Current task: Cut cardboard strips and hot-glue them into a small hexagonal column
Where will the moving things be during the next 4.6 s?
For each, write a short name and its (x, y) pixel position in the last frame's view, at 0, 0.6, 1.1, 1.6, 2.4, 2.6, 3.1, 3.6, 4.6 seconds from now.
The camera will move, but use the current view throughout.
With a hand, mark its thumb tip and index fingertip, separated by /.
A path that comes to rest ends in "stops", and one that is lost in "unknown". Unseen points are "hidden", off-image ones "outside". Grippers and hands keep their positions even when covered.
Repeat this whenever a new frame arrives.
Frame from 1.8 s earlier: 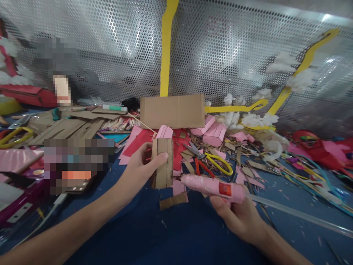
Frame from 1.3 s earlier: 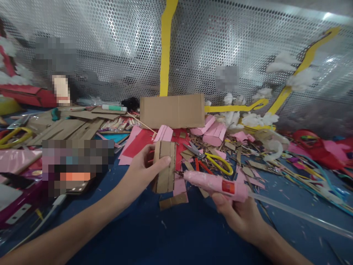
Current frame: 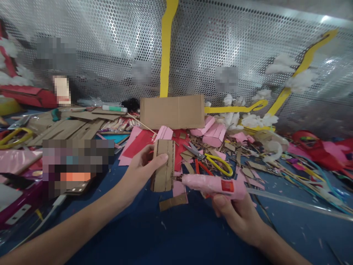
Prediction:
hexagonal cardboard column: (164, 166) (165, 169) (167, 172) (167, 175) (168, 177) (169, 176) (174, 172) (175, 161) (174, 160)
pink hot glue gun: (220, 187) (222, 182) (224, 178) (225, 177) (223, 182) (229, 175) (236, 170) (234, 172) (238, 178)
left hand: (170, 153)/(166, 149) (172, 155)/(170, 150) (174, 158)/(173, 155) (176, 160)/(176, 158) (178, 162)/(180, 161) (177, 162)/(180, 159) (177, 164)/(180, 156) (177, 170)/(175, 152) (177, 168)/(174, 150)
right hand: (212, 193)/(217, 211) (217, 190)/(218, 211) (221, 187)/(219, 209) (222, 186)/(220, 208) (221, 188)/(217, 209) (225, 182)/(219, 206) (234, 179)/(223, 203) (234, 179)/(223, 207) (236, 186)/(218, 198)

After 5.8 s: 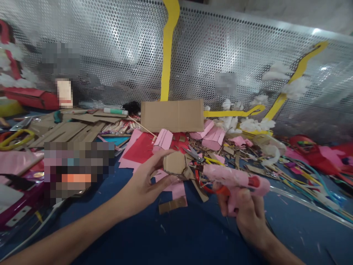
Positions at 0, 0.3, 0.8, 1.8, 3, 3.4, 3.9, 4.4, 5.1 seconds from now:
pink hot glue gun: (238, 180) (239, 181) (237, 181) (234, 184) (231, 186) (233, 184) (230, 186) (233, 184) (233, 184)
left hand: (179, 174)/(179, 155) (180, 174)/(179, 155) (178, 176)/(182, 157) (178, 177)/(181, 159) (174, 172)/(178, 153) (174, 168)/(178, 151) (170, 171)/(171, 149) (169, 168)/(173, 146) (170, 171)/(176, 149)
right hand: (240, 189)/(220, 207) (238, 189)/(215, 200) (237, 190)/(216, 198) (232, 191)/(220, 211) (227, 194)/(222, 211) (226, 192)/(221, 211) (223, 195)/(218, 214) (233, 193)/(215, 200) (228, 194)/(220, 214)

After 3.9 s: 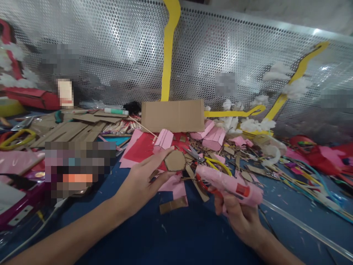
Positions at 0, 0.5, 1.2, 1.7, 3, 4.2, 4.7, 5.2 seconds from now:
hexagonal cardboard column: (174, 161) (174, 160) (175, 162) (175, 161) (176, 163) (176, 165) (175, 168) (174, 169)
pink hot glue gun: (231, 186) (234, 184) (234, 185) (235, 184) (234, 185) (233, 184) (229, 181) (223, 179)
left hand: (171, 171)/(172, 150) (170, 168)/(174, 147) (172, 171)/(177, 149) (170, 169)/(176, 148) (170, 172)/(176, 149) (170, 173)/(177, 151) (165, 172)/(179, 153) (163, 169)/(179, 155)
right hand: (224, 195)/(219, 214) (234, 194)/(216, 201) (229, 194)/(221, 214) (234, 195)/(220, 209) (231, 193)/(221, 213) (230, 192)/(223, 214) (227, 188)/(224, 217) (224, 184)/(223, 218)

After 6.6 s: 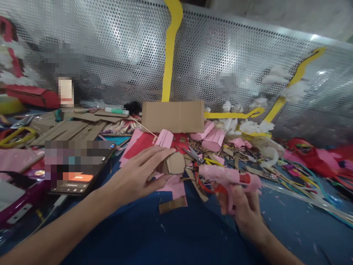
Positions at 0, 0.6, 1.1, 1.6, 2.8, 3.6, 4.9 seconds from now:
pink hot glue gun: (232, 177) (227, 180) (225, 181) (226, 182) (224, 181) (225, 178) (220, 177)
right hand: (232, 183)/(216, 194) (226, 186)/(219, 202) (225, 189)/(222, 211) (223, 189)/(222, 211) (223, 189)/(220, 209) (226, 184)/(220, 208) (221, 182)/(219, 213)

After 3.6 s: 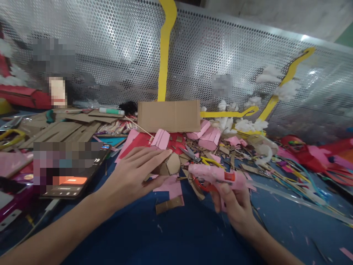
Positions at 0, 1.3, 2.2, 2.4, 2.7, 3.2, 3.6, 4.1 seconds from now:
hexagonal cardboard column: (168, 165) (164, 169) (165, 163) (166, 162) (162, 168) (164, 172) (165, 172) (164, 169)
pink hot glue gun: (220, 177) (215, 175) (228, 172) (228, 172) (227, 171) (224, 173) (216, 181) (215, 182)
left hand: (164, 172)/(170, 155) (163, 172)/(169, 158) (162, 164)/(169, 152) (164, 167)/(168, 149) (162, 151)/(167, 150) (162, 155)/(168, 160) stops
right hand: (221, 182)/(216, 206) (216, 180)/(215, 212) (231, 178)/(211, 192) (231, 178)/(209, 189) (230, 179)/(208, 190) (227, 180)/(207, 188) (217, 188)/(205, 197) (215, 190)/(205, 196)

